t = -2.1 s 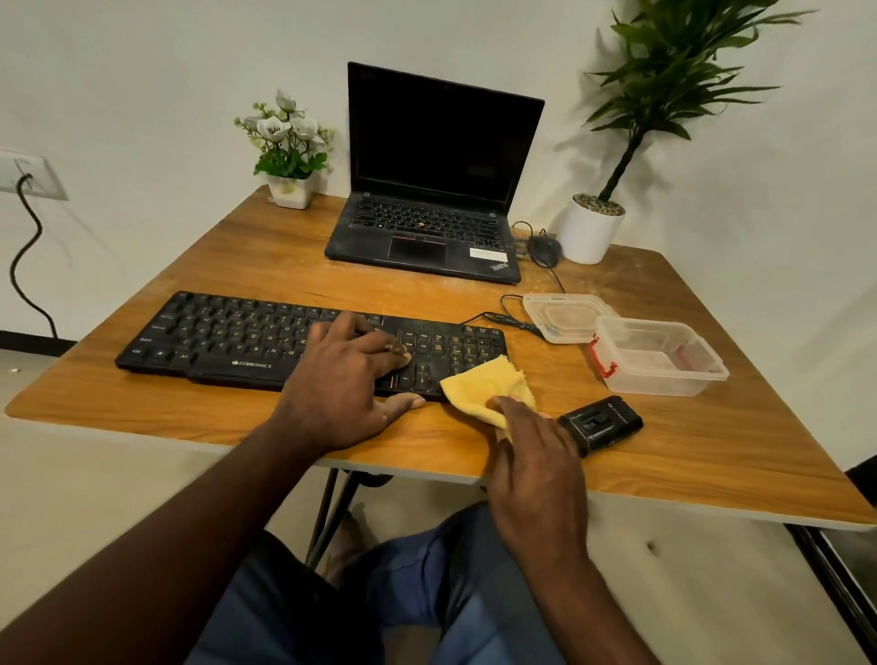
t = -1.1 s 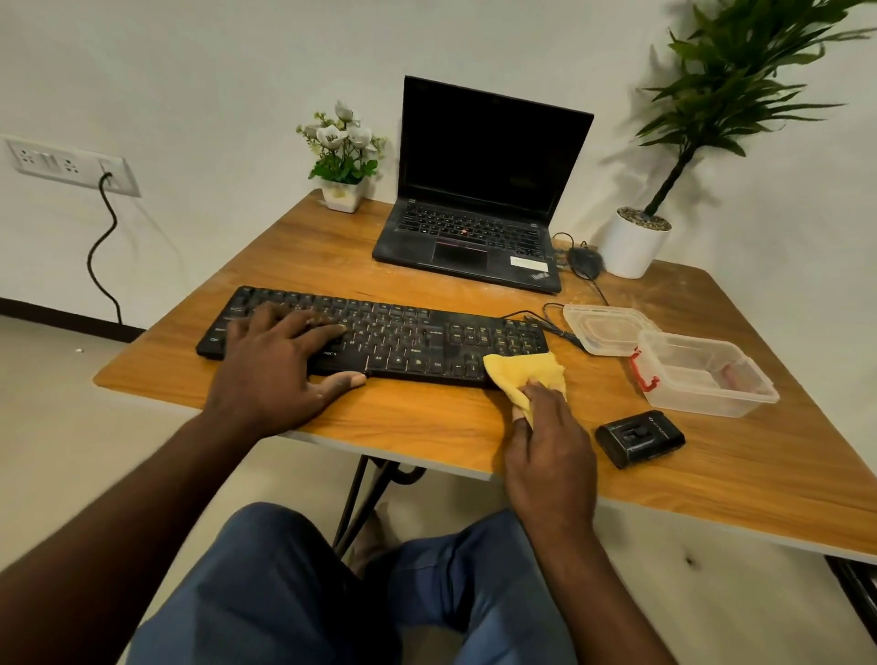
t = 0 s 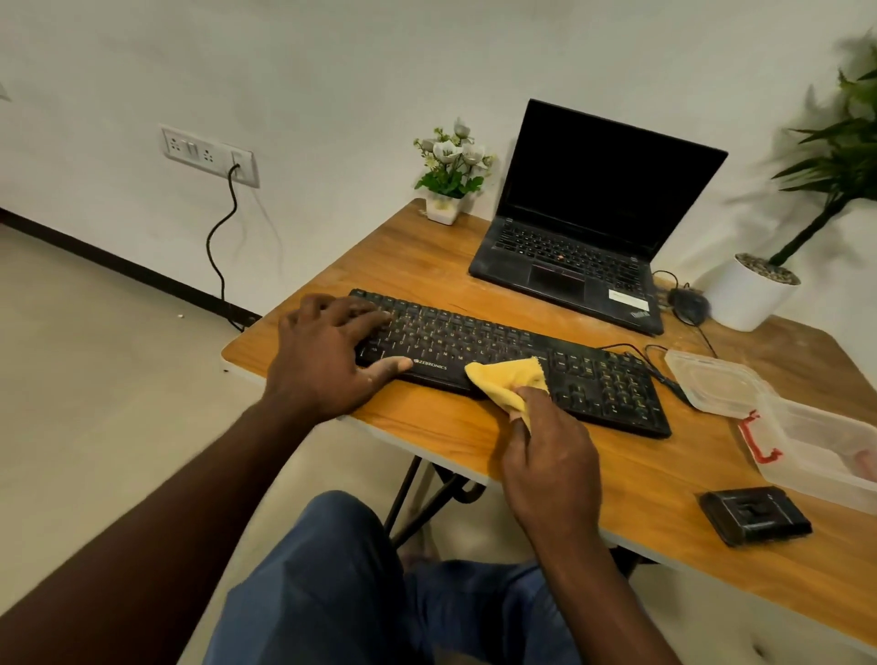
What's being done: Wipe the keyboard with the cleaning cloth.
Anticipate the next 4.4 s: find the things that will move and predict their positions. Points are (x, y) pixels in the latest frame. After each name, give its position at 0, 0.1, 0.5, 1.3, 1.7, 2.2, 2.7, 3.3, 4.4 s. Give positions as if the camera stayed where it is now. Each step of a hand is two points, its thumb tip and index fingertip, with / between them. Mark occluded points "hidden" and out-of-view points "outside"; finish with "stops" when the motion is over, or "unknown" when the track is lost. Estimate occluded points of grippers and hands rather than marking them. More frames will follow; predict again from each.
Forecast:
yellow cleaning cloth: (508, 383) (506, 381) (416, 367) (341, 316) (374, 287) (368, 296) (357, 319) (407, 302) (360, 335)
left hand: (409, 357)/(385, 309) (389, 353)/(346, 298) (362, 335)/(323, 287) (293, 278)/(318, 322) (328, 305)/(335, 294) (329, 305)/(333, 294) (326, 311)/(338, 301) (338, 305)/(343, 302) (339, 306)/(347, 306)
right hand: (517, 423)/(518, 390) (511, 421)/(511, 389) (417, 403)/(416, 373) (353, 292)/(340, 284) (381, 285)/(366, 269) (377, 309)/(361, 293) (376, 345)/(347, 331) (409, 309)/(399, 292) (367, 357)/(342, 348)

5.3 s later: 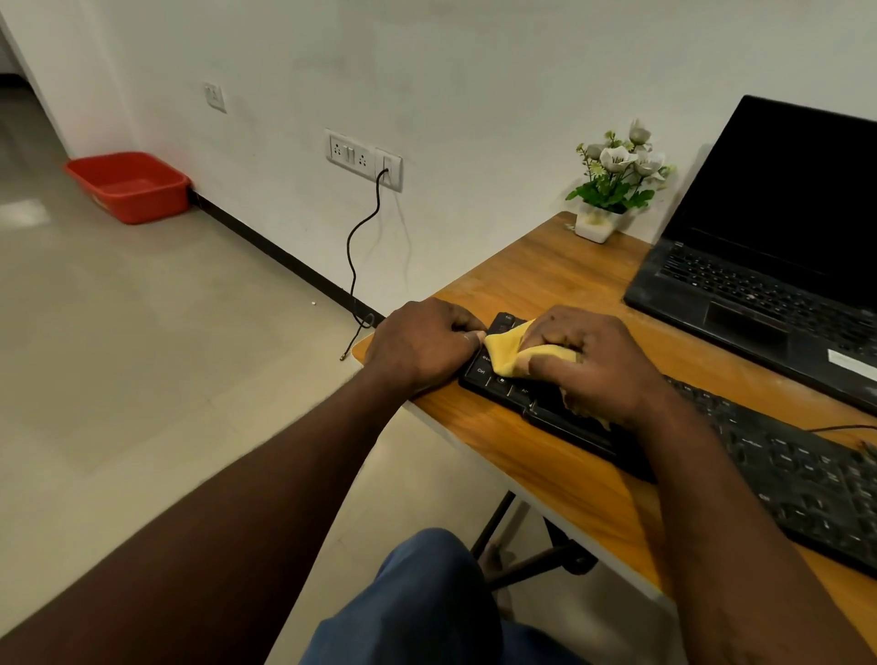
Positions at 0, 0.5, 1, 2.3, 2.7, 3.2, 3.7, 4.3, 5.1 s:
yellow cleaning cloth: (521, 351) (504, 356) (505, 346) (526, 336) (516, 329) (624, 370) (575, 343) (534, 325) (527, 321)
left hand: (480, 325)/(485, 322) (470, 325)/(486, 319) (468, 326)/(486, 318) (485, 326)/(497, 303) (481, 327)/(494, 302) (478, 326)/(494, 299) (481, 324)/(493, 300) (484, 323)/(489, 306) (482, 327)/(483, 315)
right hand: (525, 357)/(522, 359) (504, 364)/(493, 339) (494, 368)/(485, 348) (528, 346)/(526, 314) (528, 339)/(517, 309) (647, 387)/(628, 354) (562, 334)/(556, 316) (520, 306)/(515, 296) (514, 316)/(500, 309)

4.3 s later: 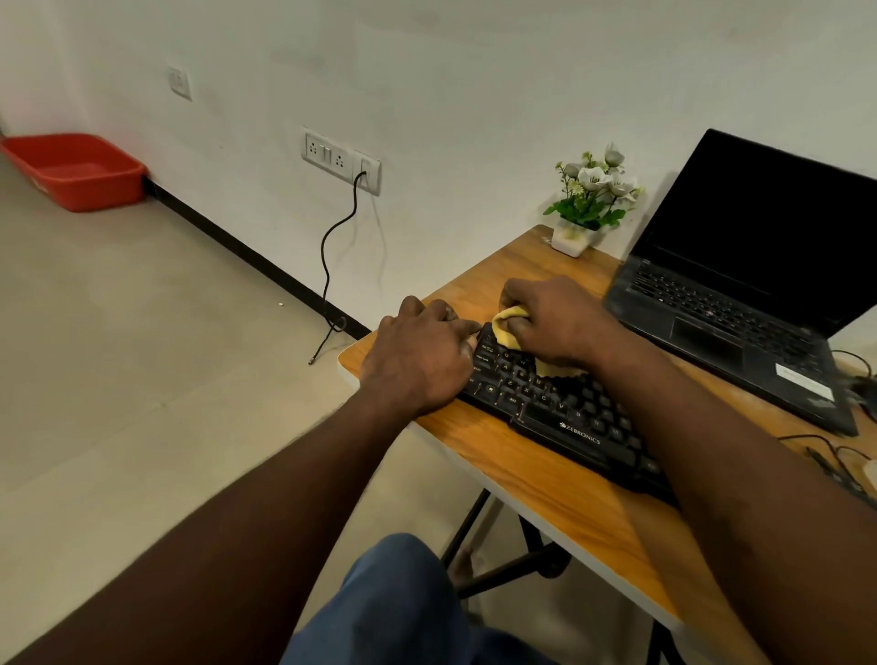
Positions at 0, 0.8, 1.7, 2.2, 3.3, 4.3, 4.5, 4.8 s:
yellow cleaning cloth: (519, 336) (513, 331) (555, 358) (606, 384) (694, 433) (741, 444) (699, 418) (589, 367)
left hand: (472, 333)/(476, 315) (470, 336)/(470, 325) (473, 337)/(483, 308) (468, 334)/(484, 311) (563, 399)/(543, 347) (560, 388)/(518, 334) (561, 392)/(517, 324) (561, 391)/(510, 308)
right hand: (506, 317)/(501, 307) (501, 326)/(487, 319) (534, 339)/(520, 340) (587, 364)/(570, 363) (677, 414)/(654, 403) (712, 412)/(694, 406) (677, 391)/(659, 390) (565, 342)/(556, 339)

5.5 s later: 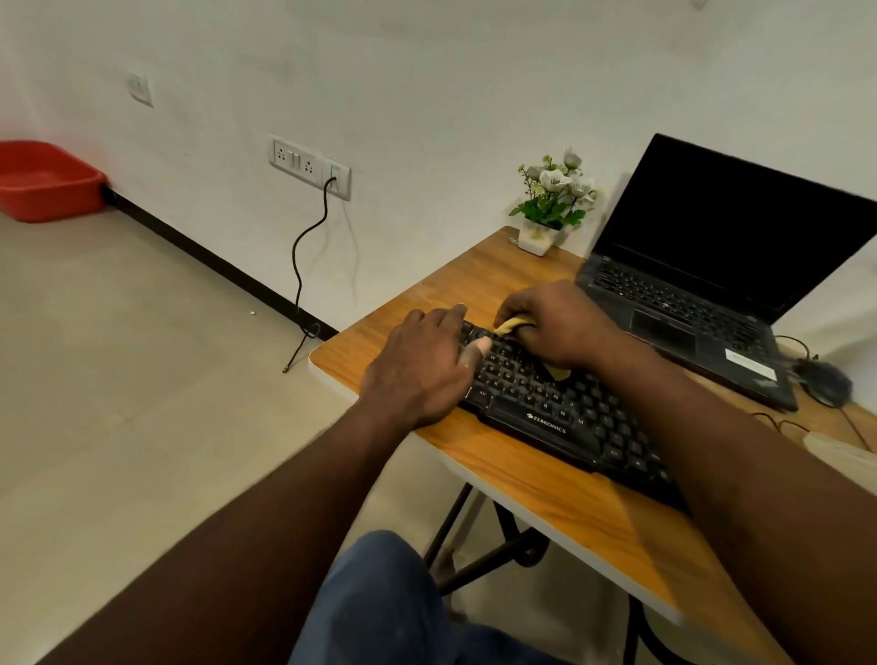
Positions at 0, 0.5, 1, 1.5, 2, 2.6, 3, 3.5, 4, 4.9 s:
yellow cleaning cloth: (523, 335) (505, 337) (483, 334) (499, 400) (514, 333) (546, 385) (520, 368) (484, 344) (507, 355) (524, 359)
left hand: (488, 335)/(462, 297) (448, 338)/(455, 293) (442, 337)/(453, 288) (448, 341)/(457, 297) (463, 324)/(469, 317) (460, 325)/(467, 325) (448, 329)/(453, 318) (447, 328)/(447, 333) (455, 330)/(453, 314) (451, 333)/(452, 316)
right hand: (519, 329)/(496, 327) (507, 338)/(484, 335) (489, 336)/(460, 325) (504, 406)/(473, 395) (514, 335)/(498, 326) (531, 351)/(519, 345) (492, 352)/(488, 344) (461, 345)/(459, 327) (484, 349)/(485, 331) (512, 367)/(512, 352)

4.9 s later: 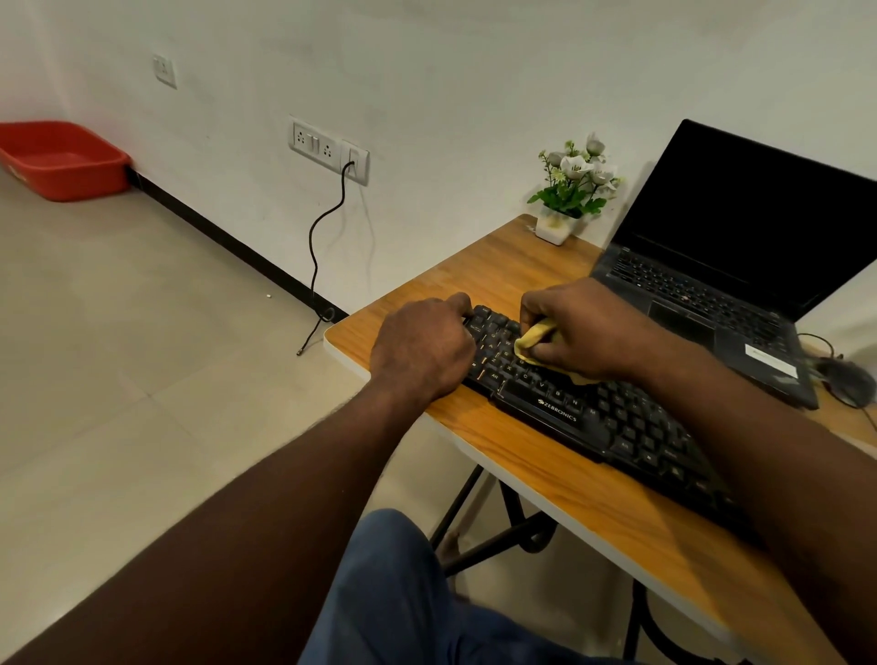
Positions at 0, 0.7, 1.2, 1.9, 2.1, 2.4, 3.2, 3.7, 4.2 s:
yellow cleaning cloth: (539, 344) (564, 358) (604, 376) (665, 377) (652, 381) (615, 376) (620, 408) (550, 388) (513, 374)
right hand: (526, 352)/(526, 337) (549, 361)/(559, 353) (588, 382)/(600, 373) (635, 354)/(639, 336) (614, 374)/(613, 343) (590, 362)/(586, 346) (587, 395)/(585, 388) (532, 370)/(516, 360) (498, 357)/(478, 342)

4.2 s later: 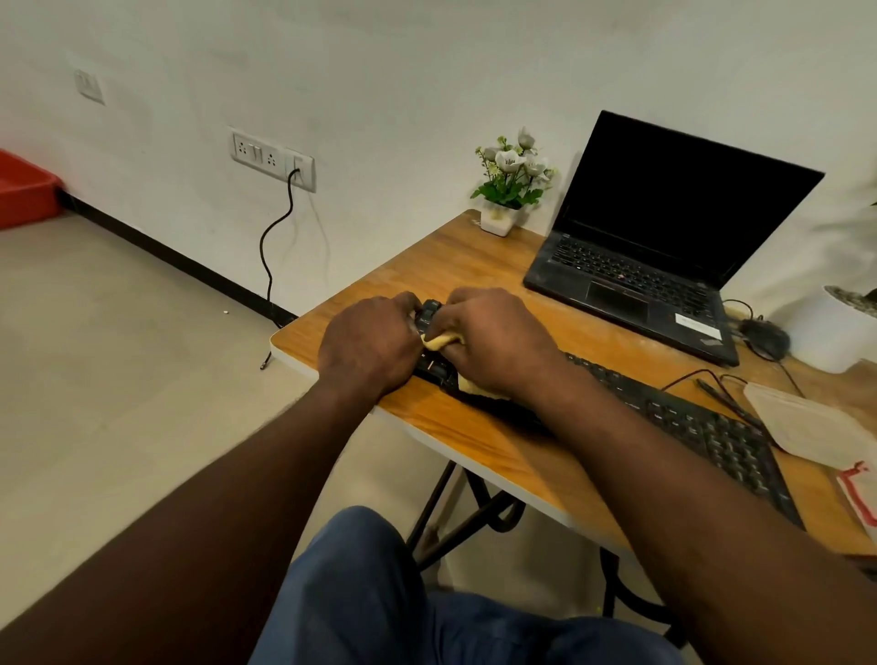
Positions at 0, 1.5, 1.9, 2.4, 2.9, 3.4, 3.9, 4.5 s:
yellow cleaning cloth: (456, 359) (498, 352) (564, 340) (609, 381) (540, 337) (556, 342) (573, 348) (547, 353)
left hand: (411, 310)/(413, 305) (430, 309)/(430, 296) (474, 330)/(462, 307) (509, 359)/(478, 325) (509, 363)/(477, 327) (513, 366)/(467, 333) (531, 404)/(496, 337) (530, 420)/(497, 340)
right hand: (441, 344)/(420, 332) (494, 342)/(474, 329) (545, 313)/(535, 309) (594, 365)/(577, 360) (524, 318)/(508, 316) (497, 340)/(501, 322) (563, 326)/(536, 325) (556, 354)/(528, 345)

